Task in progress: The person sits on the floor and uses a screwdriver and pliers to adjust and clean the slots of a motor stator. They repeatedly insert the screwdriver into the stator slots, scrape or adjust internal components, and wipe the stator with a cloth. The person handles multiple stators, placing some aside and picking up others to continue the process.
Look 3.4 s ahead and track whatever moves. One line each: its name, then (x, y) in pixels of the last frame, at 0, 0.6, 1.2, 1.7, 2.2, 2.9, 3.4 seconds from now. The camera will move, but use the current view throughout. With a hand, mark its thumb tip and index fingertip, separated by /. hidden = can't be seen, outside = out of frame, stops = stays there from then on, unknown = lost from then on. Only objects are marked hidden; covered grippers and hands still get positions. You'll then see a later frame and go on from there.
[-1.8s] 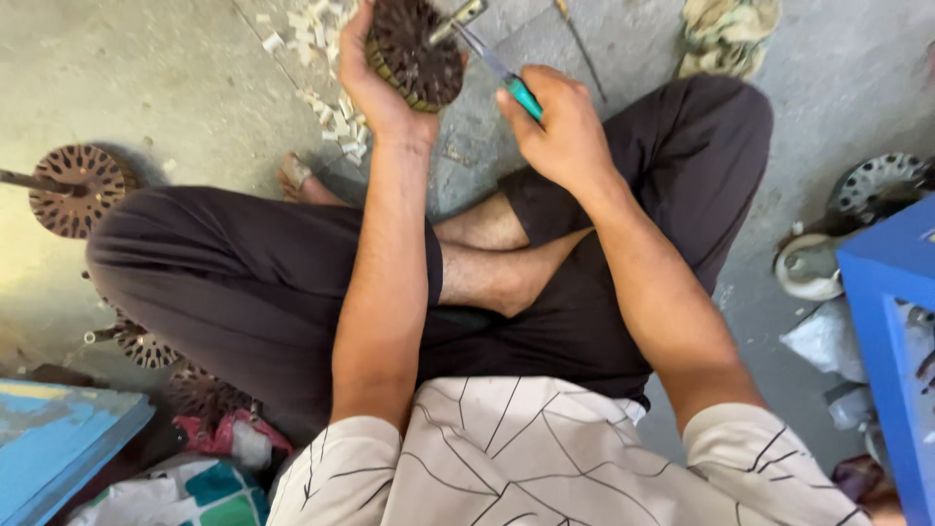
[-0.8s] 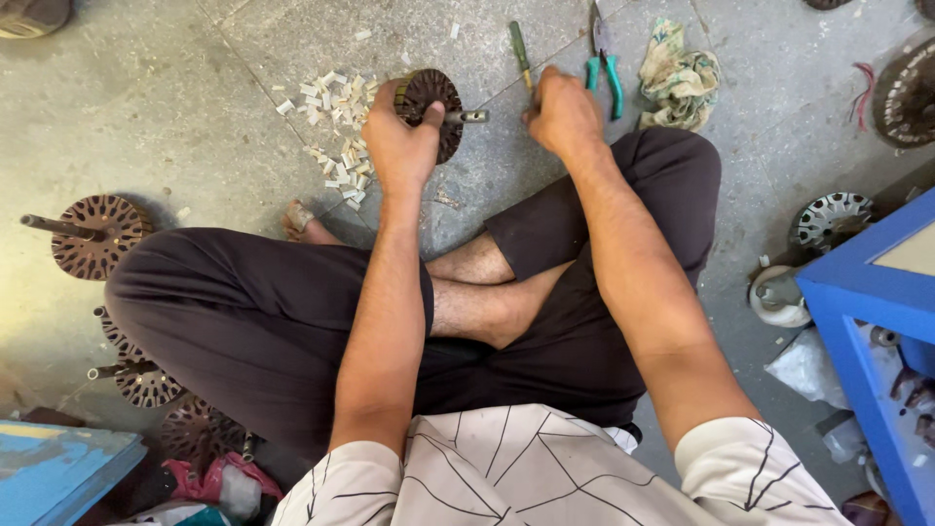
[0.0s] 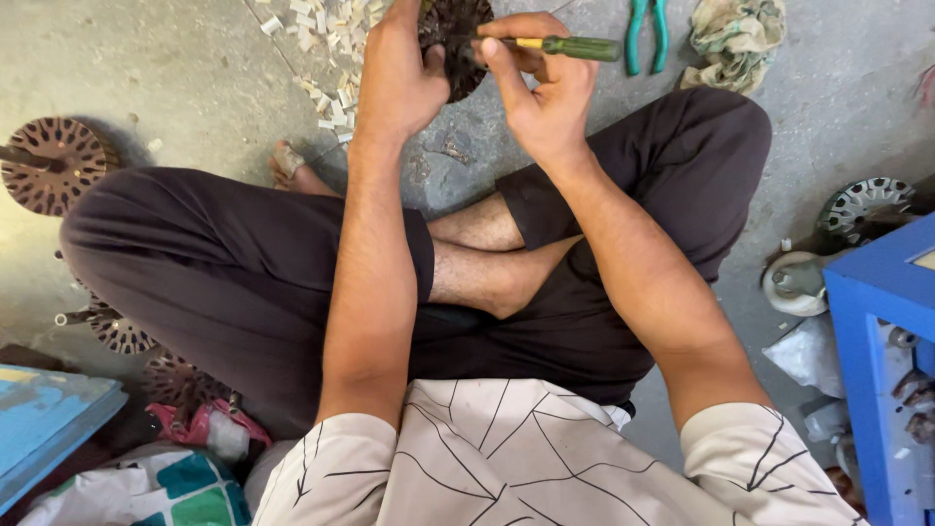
brown slotted motor stator with shaft: (456, 44) (451, 33) (455, 58) (457, 57) (457, 38) (453, 56) (455, 73)
green-handled screwdriver: (532, 44) (473, 142) (492, 108) (461, 159) (453, 140) (445, 149) (474, 173)
left hand: (433, 52)/outside (446, 37)/(429, 21) (451, 44)/(440, 36) (433, 68)/(425, 50) (428, 42)/(414, 23) (428, 51)/(402, 27) (432, 19)/(416, 57)
right hand: (494, 43)/(498, 33) (453, 86)/(459, 89) (470, 84)/(484, 90) (447, 114)/(448, 109) (447, 125)/(446, 111) (435, 195)/(441, 113) (476, 182)/(467, 142)

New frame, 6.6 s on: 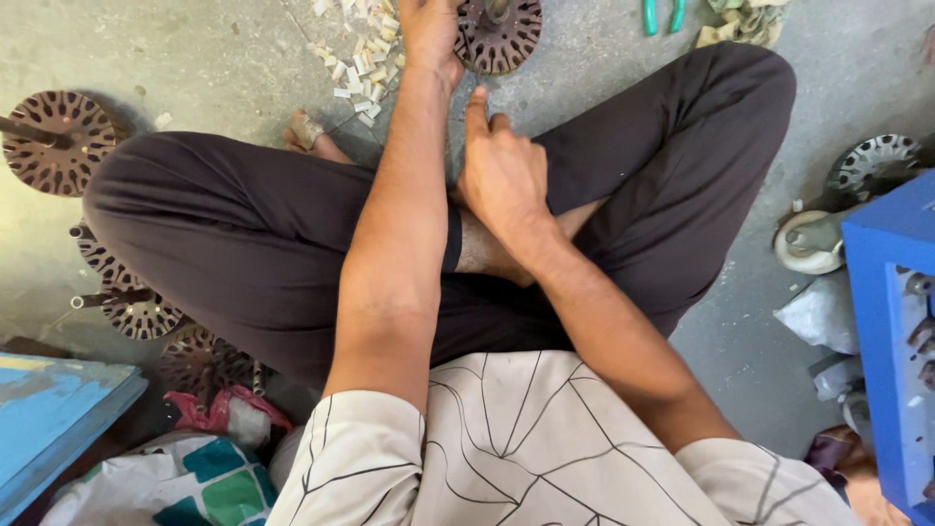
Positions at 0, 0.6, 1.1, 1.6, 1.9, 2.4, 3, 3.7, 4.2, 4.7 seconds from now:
brown slotted motor stator with shaft: (497, 29) (499, 29) (499, 28) (500, 27) (502, 19) (523, 22) (517, 25) (517, 26) (514, 18) (506, 5)
green-handled screwdriver: hidden hidden hidden (469, 77) (515, 46) outside outside (589, 14) (587, 29) (546, 7)
right hand: (482, 150)/(485, 83) (476, 141)/(481, 80) (513, 98)/(489, 68) (469, 155)/(477, 83) (556, 91)/(565, 45) outside (541, 8)/(542, 12) (557, 14)/outside (588, 41)/(580, 11) (572, 17)/(559, 10)

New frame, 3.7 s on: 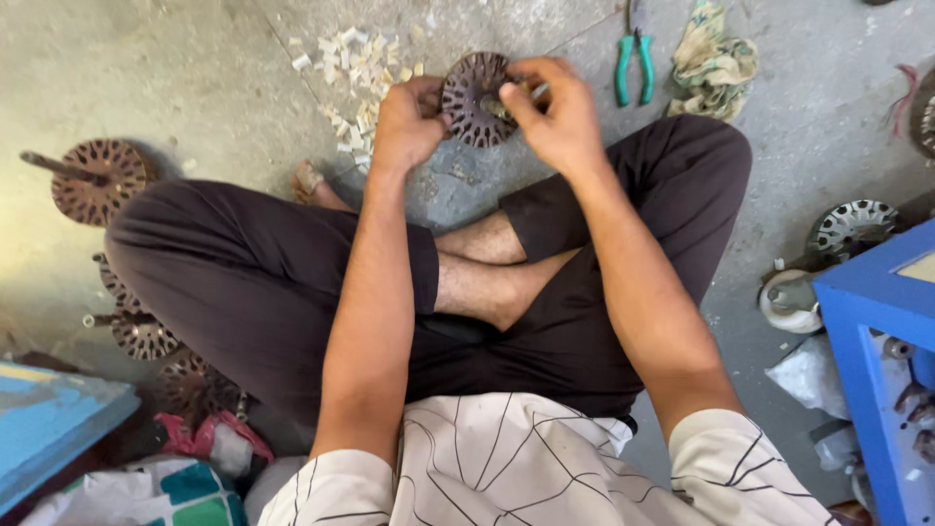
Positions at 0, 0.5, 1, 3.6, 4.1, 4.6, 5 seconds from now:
brown slotted motor stator with shaft: (479, 99) (482, 91) (475, 81) (471, 97) (469, 104) (474, 92) (480, 80)
green-handled screwdriver: (535, 92) (527, 106) (496, 86) (582, 83) (539, 125) (529, 117) (557, 83)
left hand: (448, 116)/(451, 85) (437, 109)/(442, 79) (439, 95)/(427, 77) (444, 87)/(433, 75) (431, 97)/(437, 95) unknown
right hand: (507, 92)/(509, 69) (530, 115)/(518, 91) (518, 94)/(507, 89) (562, 94)/(571, 73) (536, 132)/(526, 120) (533, 127)/(525, 102) (535, 86)/(528, 56)

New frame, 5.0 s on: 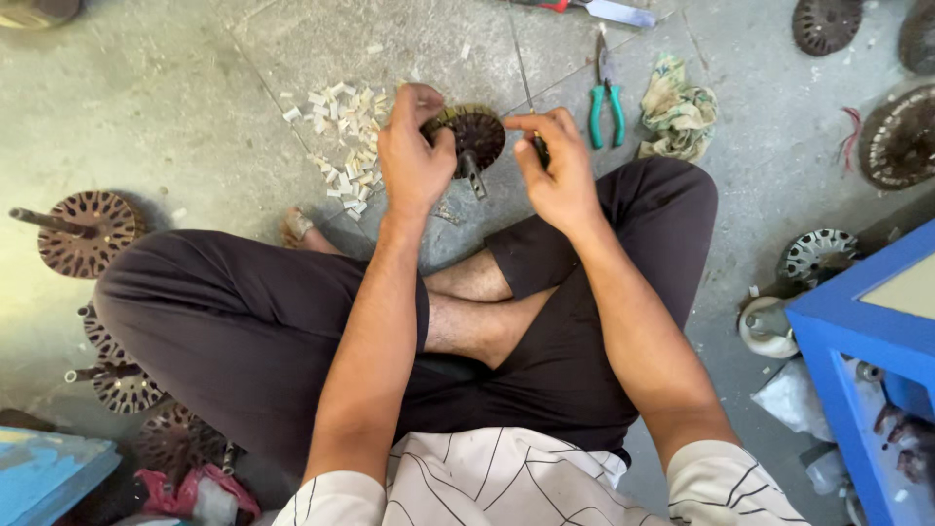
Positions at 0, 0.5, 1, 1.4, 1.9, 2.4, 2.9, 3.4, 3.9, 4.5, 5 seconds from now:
brown slotted motor stator with shaft: (466, 140) (481, 163) (479, 179) (485, 170) (483, 170) (480, 173) (483, 182) (484, 161) (475, 167) stops
green-handled screwdriver: (538, 143) (516, 117) (488, 150) (509, 139) (501, 140) (494, 143) (486, 128) (478, 113) (461, 120) stops
left hand: (438, 130)/(435, 97) (450, 157)/(464, 121) (440, 142)/(453, 119) (453, 160)/(462, 135) (466, 149)/(463, 136) (465, 154)/(459, 140) (462, 159)/(456, 156) (468, 144)/(472, 135) (458, 153)/(459, 150) stops
right hand: (517, 145)/(510, 120) (489, 174)/(512, 153) (489, 203)/(502, 175) (500, 191)/(522, 170) (495, 193)/(520, 173) (490, 200)/(510, 176) (481, 212)/(491, 175) (481, 197)/(491, 173) (475, 212)/(484, 172) stops

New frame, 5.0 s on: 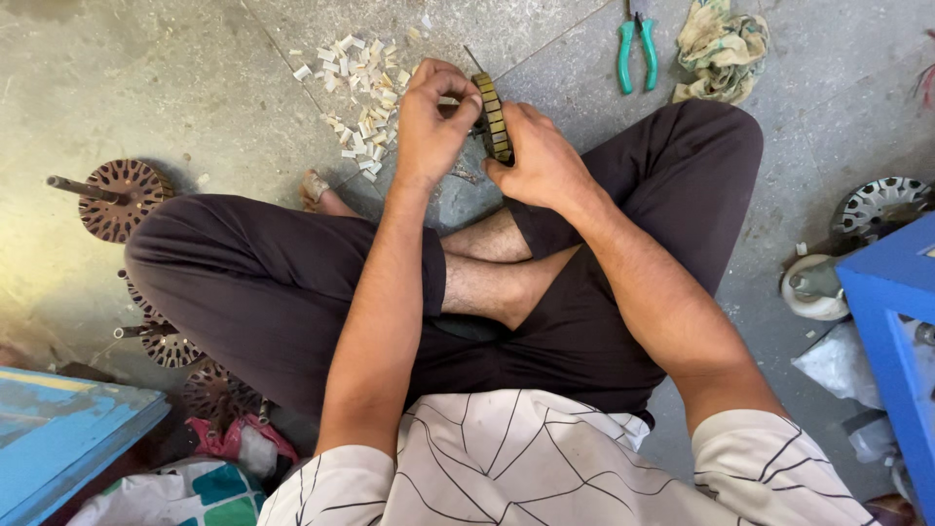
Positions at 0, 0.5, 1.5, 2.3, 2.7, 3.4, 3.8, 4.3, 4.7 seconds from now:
brown slotted motor stator with shaft: (491, 118) (487, 116) (462, 120) (470, 96) (467, 90) stops
green-handled screwdriver: (476, 63) (481, 60) (552, 72) (575, 72) (552, 79) (543, 89) (536, 94) (539, 94) (529, 95)
left hand: (474, 102)/(473, 98) (469, 99)/(466, 93) (435, 100)/(434, 88) (443, 84)/(442, 88) (441, 77)/(443, 96) (440, 70)/(441, 80) stops
right hand: (489, 168)/(501, 125) (480, 168)/(497, 128) (554, 74)/(544, 49) (540, 79)/(560, 66) (518, 82)/(536, 74) (511, 86)/(527, 80) (505, 91)/(521, 85) (509, 89)/(525, 85) (502, 89)/(516, 88)

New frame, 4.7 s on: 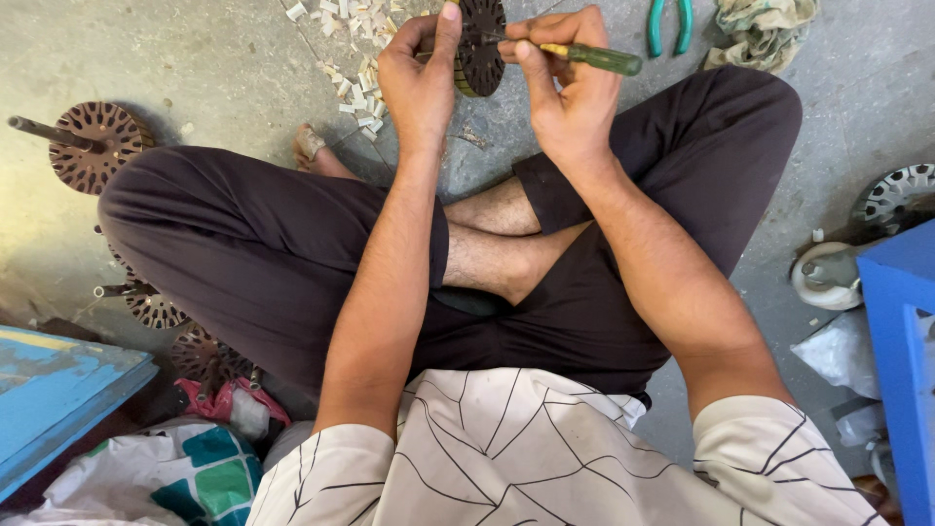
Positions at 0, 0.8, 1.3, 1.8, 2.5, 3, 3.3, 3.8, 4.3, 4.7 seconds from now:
brown slotted motor stator with shaft: (479, 41) (478, 37) (476, 47) (476, 56) (477, 64) (480, 40) (427, 52) (463, 23) (432, 18) (418, 48)
green-handled screwdriver: (554, 48) (567, 42) (567, 39) (559, 46) outside (568, 9) (508, 11) stops
dirty crumpled cloth rag: (763, 29) (763, 29) (763, 29) (763, 29) (763, 29) (763, 29) (763, 29) (763, 29) outside (457, 52)
left hand: (450, 12)/(453, 23) (453, 12)/(452, 34) (448, 30)/(448, 22) (440, 44)/(447, 34) (472, 22)/(456, 32) (421, 6)/(442, 27) (402, 7)/outside outside outside (359, 19)/outside
right hand: (522, 41)/(538, 40) (523, 39)/(541, 36) (526, 38)/(545, 34) (516, 48)/(537, 44) (579, 11)/(600, 0) (558, 44)/(571, 12) (518, 60)/(501, 19) (538, 79)/(527, 58) outside (477, 93)/(462, 43)

